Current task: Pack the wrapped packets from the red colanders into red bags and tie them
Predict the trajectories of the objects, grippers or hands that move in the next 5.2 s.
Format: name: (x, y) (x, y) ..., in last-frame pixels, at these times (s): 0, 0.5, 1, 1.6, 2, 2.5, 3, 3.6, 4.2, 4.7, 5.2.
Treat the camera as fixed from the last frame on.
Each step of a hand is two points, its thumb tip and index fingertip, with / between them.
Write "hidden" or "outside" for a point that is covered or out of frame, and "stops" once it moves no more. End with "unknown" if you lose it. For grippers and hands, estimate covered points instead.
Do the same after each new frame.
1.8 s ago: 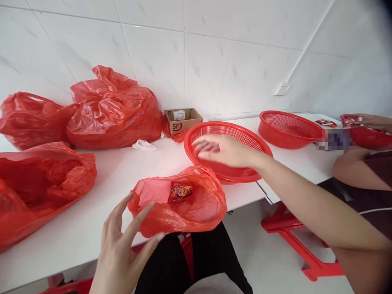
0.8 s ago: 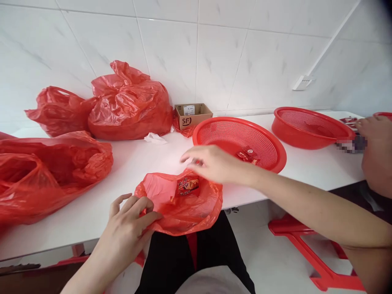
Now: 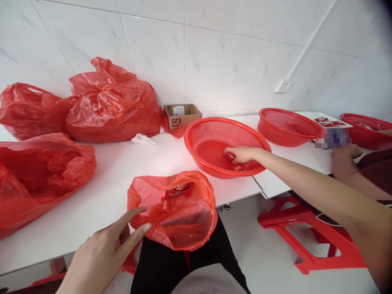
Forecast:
red plastic bag: (173, 210) (166, 212) (166, 213) (168, 207) (173, 203) (162, 209) (160, 211) (156, 214) (142, 194) (145, 171) (140, 153)
red and gold snack packet: (230, 156) (177, 182) (160, 201) (160, 201) (160, 201) (160, 201) (160, 201) hidden hidden hidden hidden
small orange-red wrapped candy: (238, 167) (238, 167) (229, 166) (223, 165) (208, 146) hidden hidden hidden hidden hidden hidden
red candy with round label: (237, 154) (237, 154) (237, 154) (237, 154) (237, 154) (237, 154) (231, 154) (151, 205) (151, 205) hidden hidden
left hand: (143, 229)/(144, 211) (137, 220)/(136, 223) (129, 225)/(126, 234) (146, 212)/(137, 203) (148, 184)/(140, 179) (126, 197)/(126, 199) (127, 200)/(129, 199) (110, 200)/(115, 201) (69, 178)/(74, 183) (57, 151)/(72, 152) (19, 124)/(22, 115)
right hand: (234, 163)/(224, 157) (171, 185)/(171, 177) (235, 171)/(233, 165) (225, 177)/(221, 176) (206, 148)/(207, 149) (198, 150)/(197, 143) (238, 162)/(233, 159) (178, 199)/(171, 197) (199, 153)/(188, 152) (194, 138)/(182, 131) (160, 102)/(158, 101)

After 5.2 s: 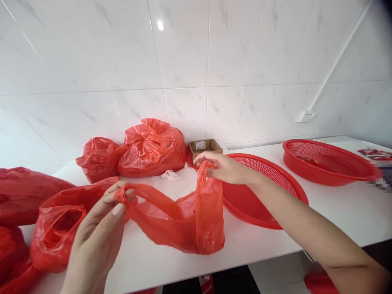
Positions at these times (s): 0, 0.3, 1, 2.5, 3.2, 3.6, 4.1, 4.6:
red plastic bag: (187, 219) (178, 216) (187, 220) (193, 237) (187, 223) (182, 248) (183, 242) (176, 248)
left hand: (124, 203)/(124, 194) (146, 205)/(145, 178) (181, 179)/(183, 191) (190, 206)/(195, 203) (183, 221)/(182, 219) (174, 223)/(173, 224) (176, 224)/(184, 219) (171, 215)/(172, 215)
right hand: (200, 170)/(195, 164) (201, 174)/(198, 165) (187, 181)/(192, 180) (177, 193)/(180, 200) (190, 215)/(187, 210) (186, 232)/(182, 219) (187, 217)/(186, 220) (187, 225)/(184, 220)

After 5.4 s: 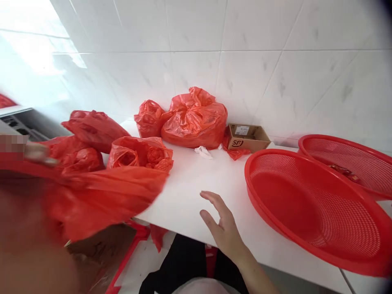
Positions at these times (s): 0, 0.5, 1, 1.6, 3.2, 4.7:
red plastic bag: hidden hidden hidden hidden (226, 234) (227, 210)
right hand: (204, 212)/(200, 197) (212, 223)/(208, 223) (210, 222)/(207, 220) (211, 223)/(206, 222) (243, 204)/(235, 208) (270, 230)/(258, 190)

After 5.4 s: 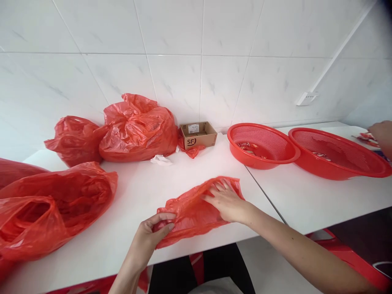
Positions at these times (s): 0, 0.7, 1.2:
red plastic bag: (196, 211) (201, 226) (205, 239)
red plastic colander: (263, 146) (258, 150) (238, 167)
right hand: (221, 211)/(201, 197) (238, 160)/(235, 154) (228, 180)/(220, 168)

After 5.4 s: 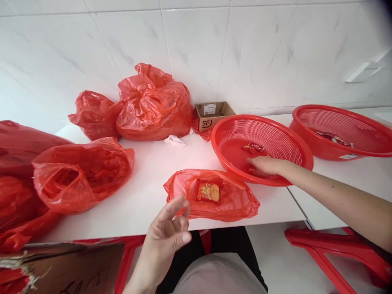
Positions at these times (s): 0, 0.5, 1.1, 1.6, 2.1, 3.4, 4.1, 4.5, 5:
red plastic bag: (212, 196) (212, 196) (212, 196) (212, 196) (208, 199) (209, 202) (210, 203) (208, 204) (206, 205)
red plastic colander: (261, 149) (261, 149) (261, 149) (261, 149) (261, 149) (261, 149) (261, 149) (258, 149) (269, 158)
small red wrapped candy: (252, 170) (230, 151) (196, 199) (196, 199) (196, 199) hidden hidden hidden hidden
small red wrapped candy: hidden hidden hidden (220, 160) (192, 192) hidden hidden hidden hidden
red and white snack packet: (254, 148) (254, 148) (254, 148) (254, 148) (251, 146) (209, 199) stops
small orange-red wrapped candy: hidden hidden (270, 156) (270, 156) (270, 156) (270, 156) (239, 154) hidden hidden
left hand: (191, 234)/(182, 199) (205, 241)/(203, 230) (199, 246)/(201, 244) (162, 210)/(161, 204) (176, 210)/(169, 204) (175, 213)/(165, 207) (178, 218)/(167, 207) (172, 218)/(162, 202) (173, 214)/(164, 200)
right hand: (249, 165)/(253, 164) (230, 156)/(231, 155) (232, 163)/(230, 163) (221, 167)/(219, 160) (252, 150)/(251, 135) (219, 175)/(207, 169) (235, 163)/(233, 160) (242, 180)/(236, 174) (248, 193)/(232, 185)

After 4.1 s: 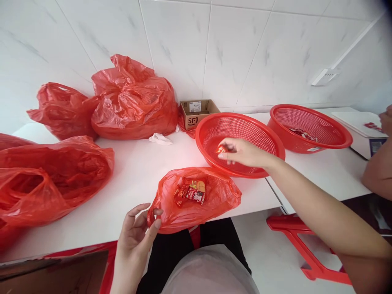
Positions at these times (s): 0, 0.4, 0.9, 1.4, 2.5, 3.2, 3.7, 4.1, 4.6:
red plastic bag: (194, 199) (192, 201) (186, 204) (189, 204) (187, 188) (185, 180) (189, 196) (188, 170) (194, 193)
red plastic colander: (240, 145) (238, 145) (248, 153) (256, 147) stops
left hand: (162, 218)/(151, 207) (155, 218)/(146, 203) (157, 215)/(148, 201) (156, 224)/(155, 225) (207, 169)/(198, 158) (190, 169)/(194, 174) (175, 165)/(181, 159) (162, 199)/(166, 207) (182, 170)/(188, 174)
right hand: (218, 159)/(217, 157) (224, 175)/(219, 169) (230, 186)/(216, 181) (224, 195)/(225, 179) (174, 148)/(168, 142) (197, 146)/(184, 141) (193, 154)/(194, 163) (196, 141)/(199, 147) (176, 158)/(182, 162)

